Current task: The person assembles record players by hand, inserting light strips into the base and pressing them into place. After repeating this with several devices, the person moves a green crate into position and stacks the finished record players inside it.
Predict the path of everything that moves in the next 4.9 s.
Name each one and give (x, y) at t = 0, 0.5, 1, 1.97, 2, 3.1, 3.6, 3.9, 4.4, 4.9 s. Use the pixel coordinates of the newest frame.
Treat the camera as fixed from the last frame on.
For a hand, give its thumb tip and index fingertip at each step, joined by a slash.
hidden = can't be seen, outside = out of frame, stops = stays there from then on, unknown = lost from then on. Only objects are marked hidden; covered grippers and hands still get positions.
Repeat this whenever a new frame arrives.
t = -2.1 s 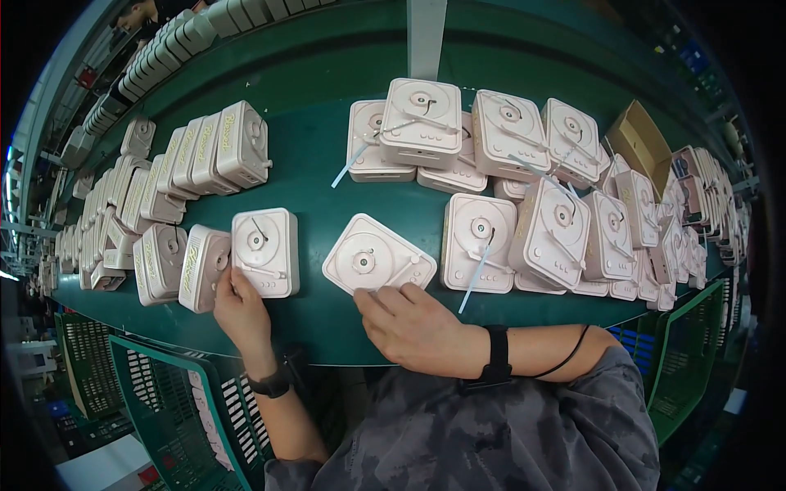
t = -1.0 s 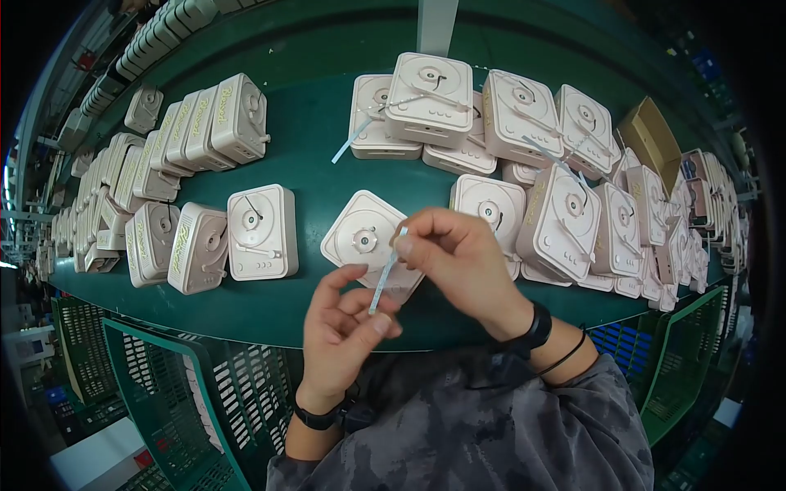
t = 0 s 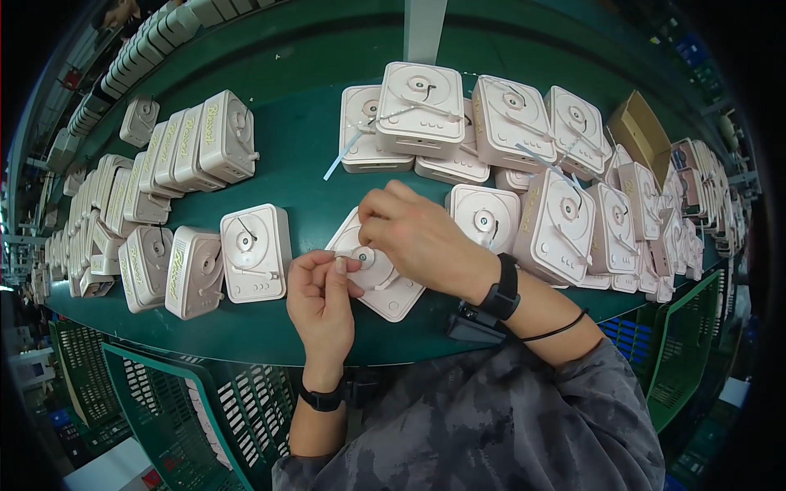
green crate with blue liner: (675, 344) (675, 344) (675, 344) (675, 344) (675, 344) (675, 344) (675, 344) (675, 344) (675, 344) (669, 383)
thin light strip: (345, 259) (351, 252) (355, 257) (352, 270) (353, 271) (365, 270) hidden hidden hidden hidden
left hand: (338, 264)/(332, 255) (351, 259)/(346, 252) (345, 264)/(346, 252) (348, 276)/(345, 271) (349, 277)/(346, 270) (354, 274)/(353, 273) (337, 277)/(329, 265) (478, 271)/(463, 211) (511, 217)/(522, 174) (544, 214)/(538, 162)
right hand: (376, 244)/(375, 240) (382, 242)/(378, 235) (376, 257)/(375, 249) (375, 258)/(376, 254) (375, 259)/(376, 254) (380, 270)/(378, 267) (367, 284)/(366, 260) (584, 252)/(633, 226) (606, 273)/(642, 262) (629, 437)/(631, 444)

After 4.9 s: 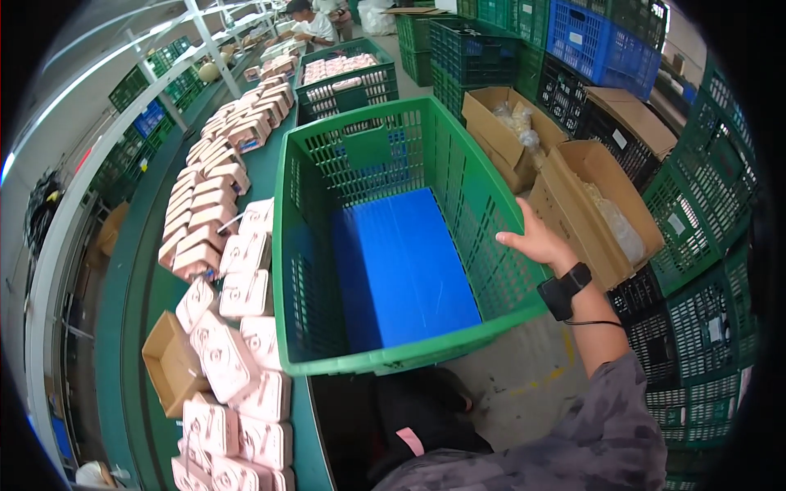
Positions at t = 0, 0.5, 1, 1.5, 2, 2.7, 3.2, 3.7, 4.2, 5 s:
green crate with blue liner: (399, 245) (392, 217) (385, 225) (397, 262) (385, 217) (389, 217) (400, 239) (431, 226) (418, 219) (398, 221)
left hand: outside (375, 378)/(388, 381) (402, 381)/(407, 389) (407, 415)/(410, 418) (436, 410)/(422, 419) (441, 406)/(428, 412) (441, 406)/(431, 407) (350, 353)/(343, 359) (279, 221)/(257, 194) (302, 336)/(248, 327)
right hand: (508, 230)/(519, 209) (495, 251)/(508, 252) (498, 255)/(512, 253) (438, 122)/(442, 97) (419, 127)/(414, 121) (440, 150)/(440, 160) (478, 216)/(476, 223) (528, 227)/(525, 233) (554, 261)/(550, 265) (455, 115)/(454, 107)

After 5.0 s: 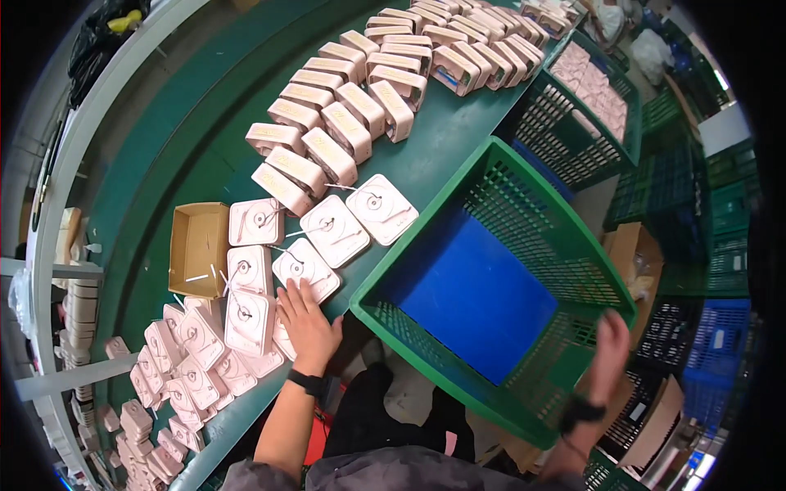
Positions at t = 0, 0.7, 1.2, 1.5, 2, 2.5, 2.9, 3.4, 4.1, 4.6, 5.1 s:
pink record player: (382, 209) (403, 177) (464, 243) (460, 221) stops
pink record player: (334, 231) (334, 231) (334, 231) (334, 231) (331, 231) (494, 256) (474, 243) stops
pink record player: (285, 339) (285, 339) (285, 339) (285, 339) (307, 336) (310, 356) (378, 326) (456, 306) (496, 283) (494, 255) (494, 255)
left hand: (336, 327)/(301, 288) (332, 340)/(297, 310) (303, 352)/(269, 331) (314, 345)/(279, 327) (330, 356)/(291, 332) (321, 385)/(301, 348) (401, 372)/(373, 317) (467, 335)/(454, 289) (495, 314)/(489, 274) (290, 363)/(244, 342) (263, 349)/(224, 317)
right hand: (602, 324)/(613, 310) (393, 196)/(414, 154) (447, 246)/(481, 245) (465, 230)/(472, 228) (336, 254)/(340, 218) (497, 261)/(508, 256) (462, 252)/(483, 246) (427, 263)/(433, 247) (503, 285)/(501, 282) (473, 251)/(483, 235) (296, 317)/(306, 256)

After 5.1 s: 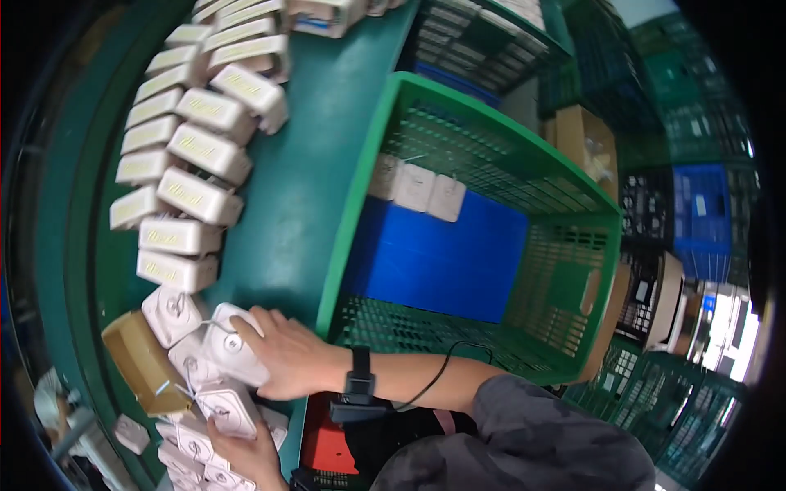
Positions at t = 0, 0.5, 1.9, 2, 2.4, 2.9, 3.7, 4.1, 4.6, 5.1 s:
pink record player: (236, 344) (484, 220) (473, 209) stops
pink record player: (228, 409) (427, 264) hidden hidden (378, 219) stops
pink record player: (193, 360) (193, 360) (193, 360) (193, 360) (238, 392) (410, 239) (410, 228) stops
pink record player: (273, 426) (273, 426) (273, 426) (273, 426) (251, 412) (321, 357) (451, 252) (428, 239) stops
pink record player: (173, 314) (173, 314) (173, 314) (173, 314) (173, 314) (173, 314) (173, 314) (173, 314) (183, 298) (401, 282)
pink record player: (131, 433) (131, 433) (131, 433) (131, 433) (131, 433) (131, 433) (131, 433) (131, 433) (121, 349) (87, 411)
left hand: (258, 421)/(204, 414) (423, 319)/(390, 258) (307, 422)/(256, 428) (307, 417)/(259, 423) (307, 410)/(269, 406) (370, 396)/(316, 380) (351, 340)/(330, 321) (202, 447)/(169, 462) (121, 348)/(117, 365) (106, 433)/(88, 421)
right hand: (267, 391)/(239, 319) (466, 232)/(495, 217) (242, 394)/(205, 358) (244, 391)/(212, 362) (307, 406)/(280, 374) (407, 265)/(416, 249) (458, 253)/(457, 252) (383, 250)/(383, 232) (195, 302)/(164, 282) (390, 300)/(422, 232)

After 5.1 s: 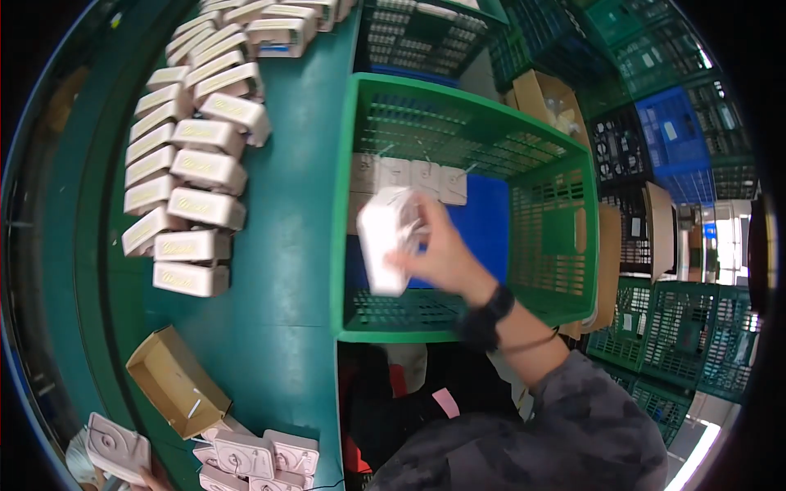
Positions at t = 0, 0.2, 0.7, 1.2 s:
pink record player: (392, 239) (469, 223) (460, 209) (460, 209)
pink record player: (118, 448) (198, 405) (448, 235) (484, 191)
left hand: (139, 464)/(120, 457) (234, 447)/(195, 426) (463, 248)/(456, 247) (500, 253)/(486, 233)
right hand: (386, 260)/(401, 196) (447, 221)/(470, 211) (462, 221)/(448, 232) (487, 191)/(487, 191)

